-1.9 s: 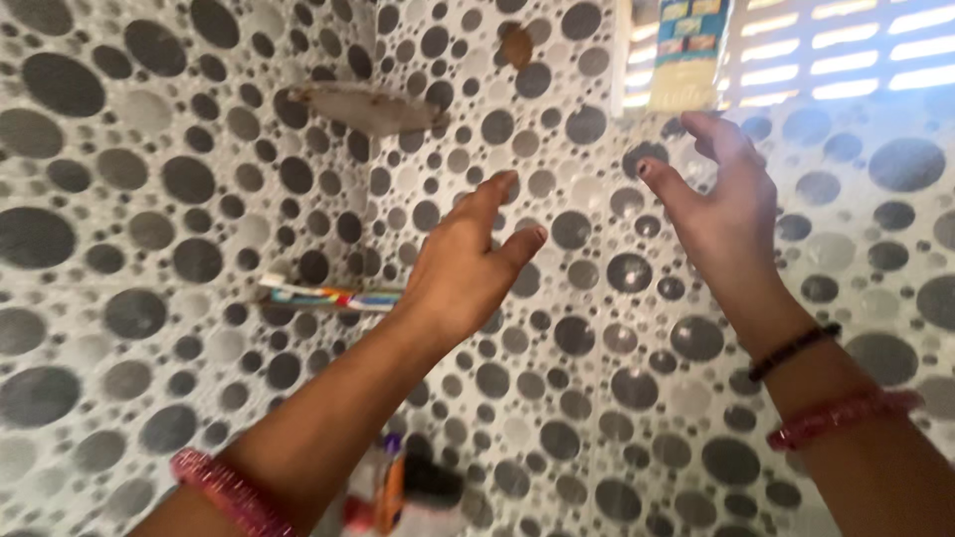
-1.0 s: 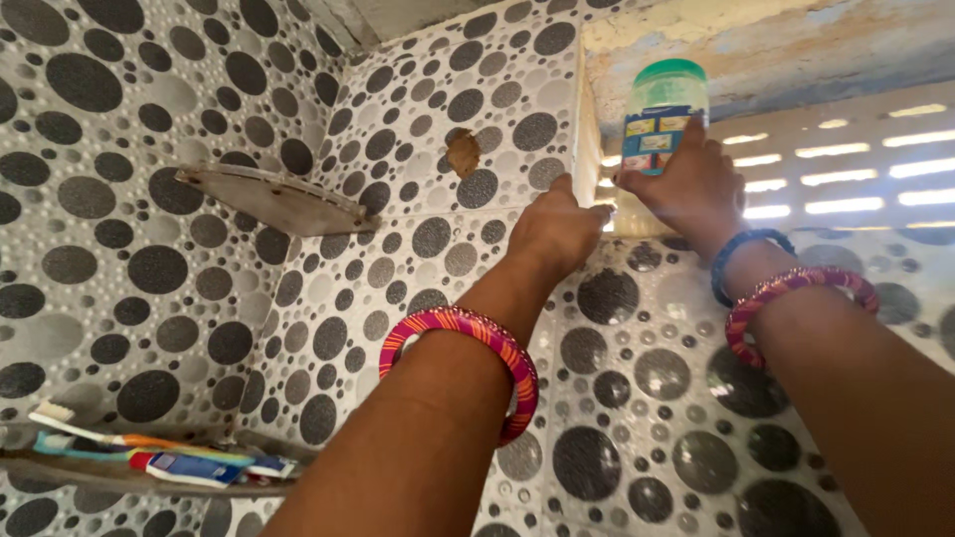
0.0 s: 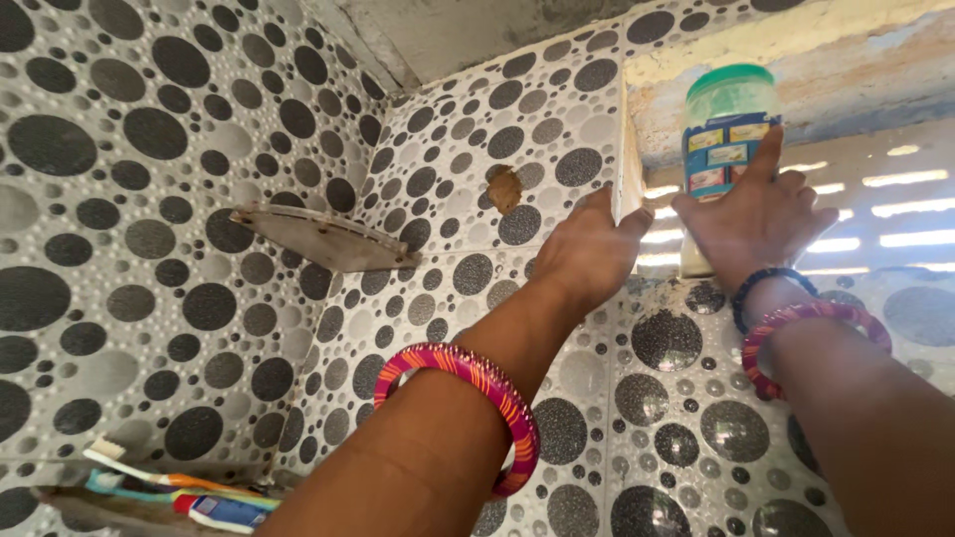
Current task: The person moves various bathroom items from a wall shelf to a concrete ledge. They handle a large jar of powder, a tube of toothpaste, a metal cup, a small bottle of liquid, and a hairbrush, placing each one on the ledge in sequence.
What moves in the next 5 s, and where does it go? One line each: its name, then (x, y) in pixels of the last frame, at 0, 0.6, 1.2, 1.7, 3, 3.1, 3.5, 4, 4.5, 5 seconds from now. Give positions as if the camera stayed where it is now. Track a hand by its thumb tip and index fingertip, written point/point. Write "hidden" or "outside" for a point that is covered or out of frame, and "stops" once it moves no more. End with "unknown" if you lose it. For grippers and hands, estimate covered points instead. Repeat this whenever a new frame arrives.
large plastic powder jar with green lid: (730, 167) (616, 55) (196, 202) hidden hidden hidden hidden hidden hidden hidden
left hand: (645, 211)/(617, 197) (559, 87)/(492, 98) (135, 210)/(177, 241) unknown
right hand: (679, 201)/(788, 125) (563, 107)/outside (149, 305)/(413, 179) unknown

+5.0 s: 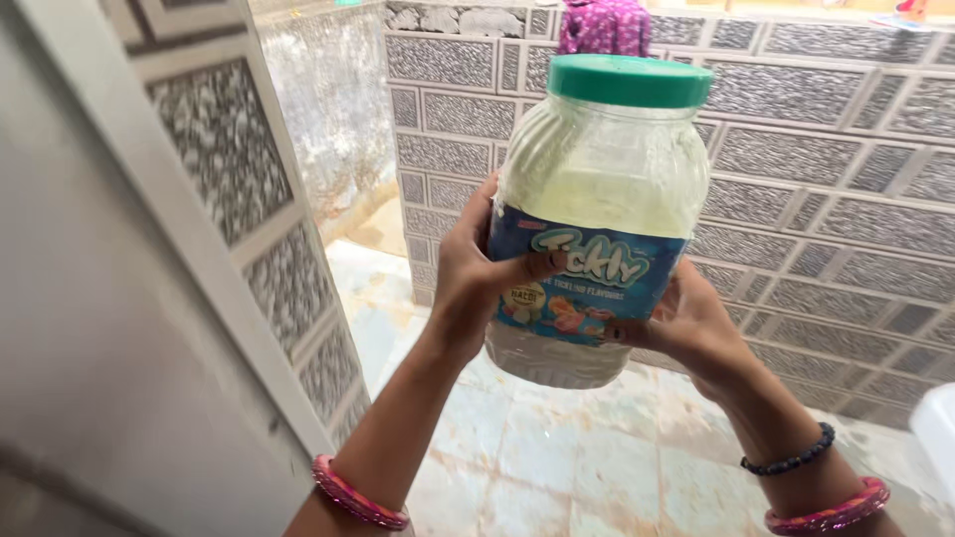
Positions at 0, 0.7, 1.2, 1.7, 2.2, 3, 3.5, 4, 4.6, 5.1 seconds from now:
large plastic powder jar with green lid: (594, 231) (491, 126) (431, 72) (341, 57) (288, 26) outside outside outside outside outside
left hand: (566, 262)/(535, 174) (479, 143)/(445, 101) (429, 90)/(387, 63) (341, 64)/(305, 46) (286, 29)/(253, 19) (179, 18)/(152, 6) (153, 5)/outside (120, 12)/outside (97, 19)/(65, 6) (112, 7)/(81, 0)
right hand: (607, 333)/(619, 250) (517, 189)/(512, 148) (455, 123)/(441, 94) (368, 101)/(356, 83) (312, 62)/(302, 49) (215, 26)/(204, 9) (177, 12)/outside (147, 15)/outside (124, 20)/(104, 1) (124, 5)/outside

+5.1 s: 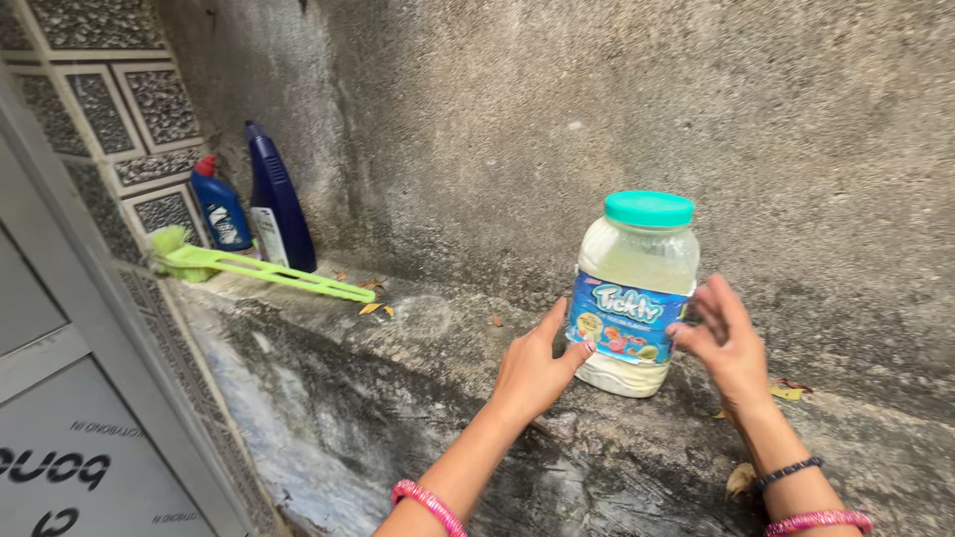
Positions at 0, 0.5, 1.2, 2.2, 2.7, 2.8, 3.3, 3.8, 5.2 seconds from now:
left hand: (587, 349)/(558, 300) (384, 393)/(367, 397) outside unknown
right hand: (677, 331)/(713, 280) (555, 373)/(561, 365) outside unknown

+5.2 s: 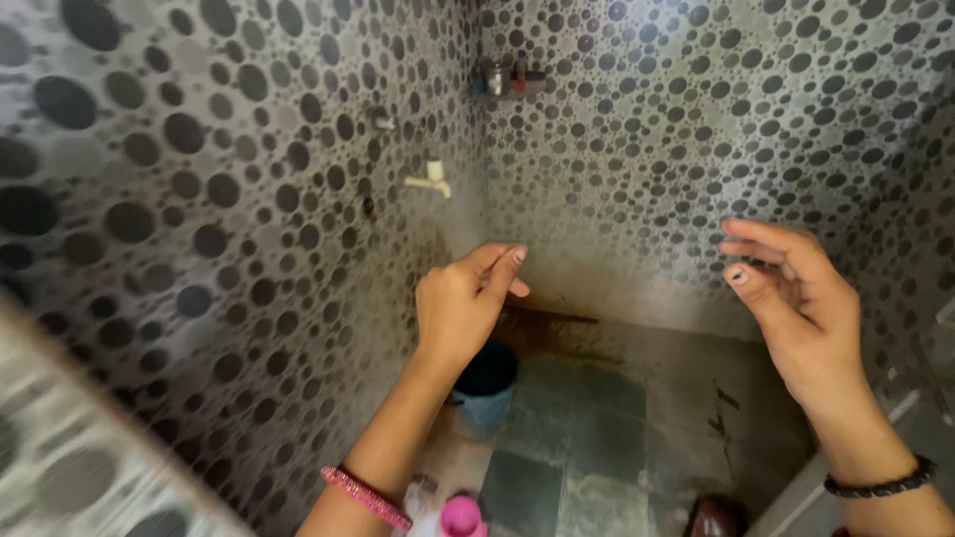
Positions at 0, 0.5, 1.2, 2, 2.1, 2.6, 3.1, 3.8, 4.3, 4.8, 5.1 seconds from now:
left hand: (517, 253)/(518, 251) (541, 147)/(539, 142) (515, 63)/(516, 55) (516, 7)/outside (516, 3)/outside outside outside outside outside outside outside
right hand: (732, 274)/(734, 233) (698, 152)/(695, 127) (620, 88)/(618, 69) (573, 10)/outside (566, 2)/outside outside outside outside outside outside outside

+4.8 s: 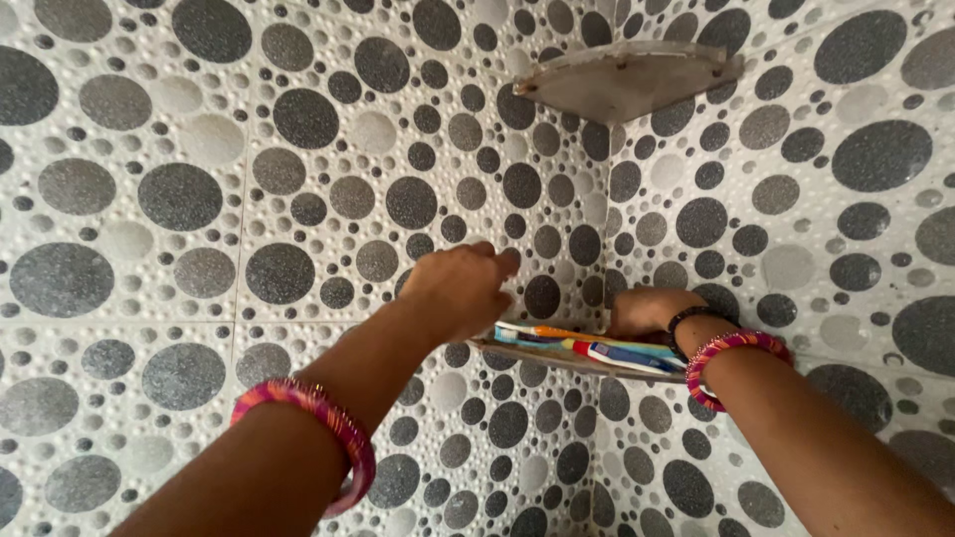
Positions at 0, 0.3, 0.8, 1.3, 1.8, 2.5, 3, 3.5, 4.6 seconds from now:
white shampoo sachets: hidden hidden (626, 260) (582, 239) (535, 237) (524, 240) (584, 247) (557, 240) (539, 227)
left hand: (504, 304)/(503, 276) (536, 304)/(539, 267) (645, 276)/(615, 247) (591, 225)/(579, 215) (542, 219)/(533, 208) (531, 227)/(524, 218) (589, 232)/(581, 230) (563, 226)/(556, 218) (544, 215)/(539, 202)
right hand: (610, 341)/(631, 341) (623, 323)/(615, 309) (644, 216)/(635, 201) (613, 308)/(596, 307) (590, 312)/(566, 320) (585, 292)/(587, 292) (605, 232)/(590, 232) (642, 349)/(613, 336) (584, 340)/(571, 343)

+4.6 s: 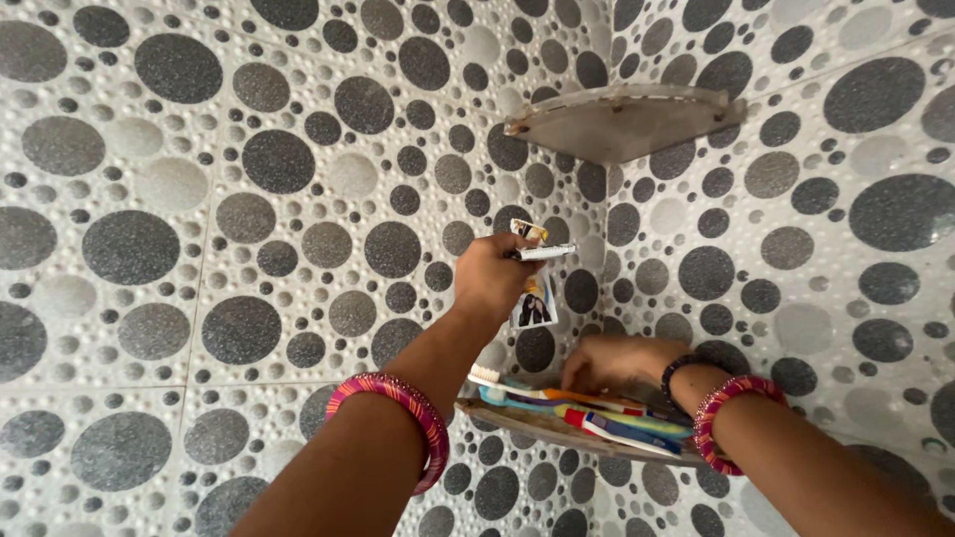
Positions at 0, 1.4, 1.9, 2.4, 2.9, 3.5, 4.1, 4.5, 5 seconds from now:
white shampoo sachets: (534, 276) (436, 340) outside hidden hidden hidden hidden hidden hidden
left hand: (540, 264)/(535, 249) (454, 346)/(444, 321) outside/(54, 348) unknown
right hand: (584, 395)/(570, 397) (464, 303)/(475, 304) (70, 468)/(111, 375) unknown

